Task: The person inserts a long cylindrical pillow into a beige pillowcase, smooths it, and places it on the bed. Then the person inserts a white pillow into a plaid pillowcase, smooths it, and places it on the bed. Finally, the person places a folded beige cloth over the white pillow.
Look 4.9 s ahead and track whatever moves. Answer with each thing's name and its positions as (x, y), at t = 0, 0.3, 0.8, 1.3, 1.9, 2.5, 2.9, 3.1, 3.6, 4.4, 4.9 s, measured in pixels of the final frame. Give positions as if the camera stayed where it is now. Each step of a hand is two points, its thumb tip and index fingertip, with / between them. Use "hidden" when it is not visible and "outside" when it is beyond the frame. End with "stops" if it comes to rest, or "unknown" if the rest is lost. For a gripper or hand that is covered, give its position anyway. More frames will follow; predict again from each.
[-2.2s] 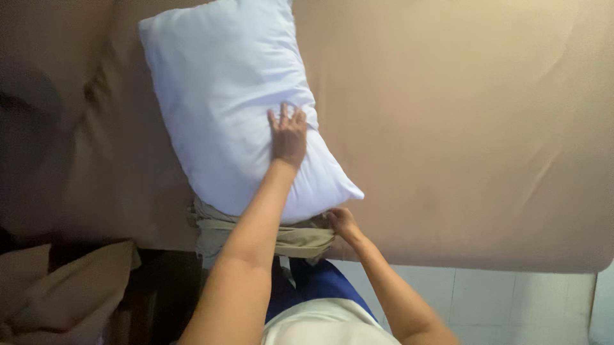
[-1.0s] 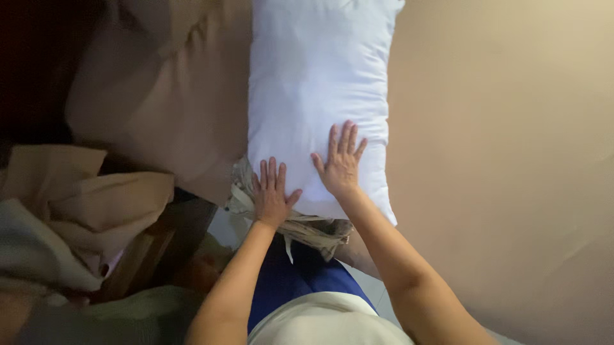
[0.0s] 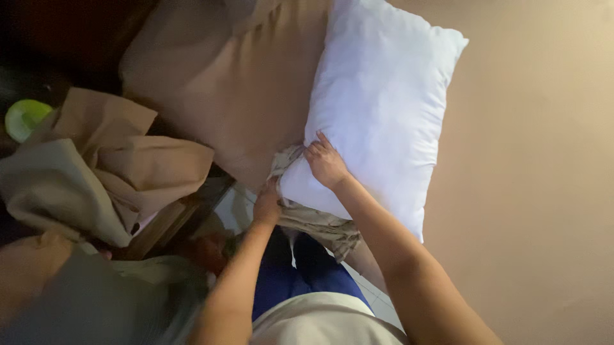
white pillow: (376, 120) (378, 113) (371, 118) (360, 100) stops
crumpled khaki pillowcase with ties: (307, 218) (312, 223) (305, 224) (302, 217) (272, 258) (247, 312) outside (240, 341) hidden hidden hidden
left hand: (277, 202)/(275, 181) (283, 215)/(282, 200) (285, 222)/(278, 200) (310, 233)/(297, 204) (271, 299)/(256, 267) outside outside outside (242, 310)/(226, 289) (272, 197)/(269, 174) (205, 179)/(185, 155)
right hand: (312, 159)/(310, 155) (322, 158)/(316, 151) (311, 209)/(299, 175) (307, 250)/(308, 212) (283, 301)/(270, 291) outside outside outside (257, 314)/(246, 311) (288, 205)/(285, 196) (243, 188)/(241, 180)

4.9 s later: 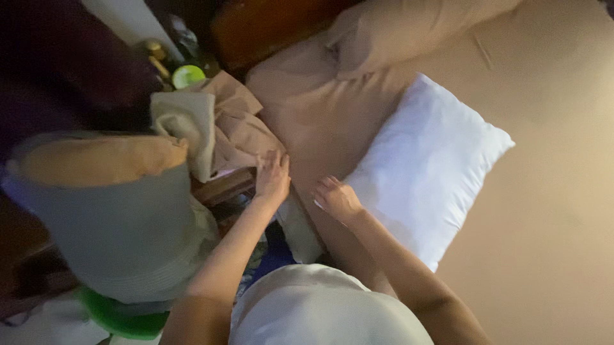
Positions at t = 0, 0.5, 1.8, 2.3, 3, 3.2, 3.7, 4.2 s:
plain beige pillowcase: (186, 127) (186, 127) (141, 30) (297, 47) (457, 184) (440, 203) (431, 206) (419, 197)
left hand: (288, 178)/(284, 154) (239, 137)/(235, 122) (167, 75)/(124, 29) (274, 53)/outside (414, 185)/(407, 160) (423, 199)/(411, 171) (402, 207)/(408, 189) (369, 169)/(367, 150)
right hand: (316, 195)/(316, 189) (261, 168)/(256, 158) (260, 179)/(249, 166) (299, 103)/(289, 100) (506, 194)/(504, 185) (480, 221)/(484, 214) (477, 239)/(474, 240) (492, 232)/(506, 229)

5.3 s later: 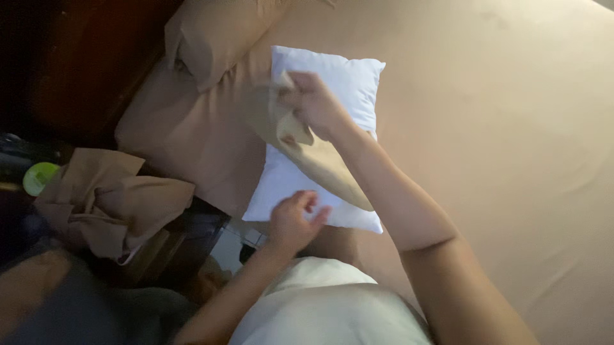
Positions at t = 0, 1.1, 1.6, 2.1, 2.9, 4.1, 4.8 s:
white pillow: (317, 149) (317, 149) (317, 149) (317, 149) (317, 149) (430, 222) (436, 242)
plain beige pillowcase: (307, 149) (297, 85) (335, 33) (383, 38) (346, 114) (360, 150) (363, 160)
left hand: (326, 209)/(313, 194) (260, 101)/(243, 72) outside (303, 110)/(306, 89) (327, 192)/(330, 167) (360, 239)/(372, 223) (364, 259)/(345, 216)

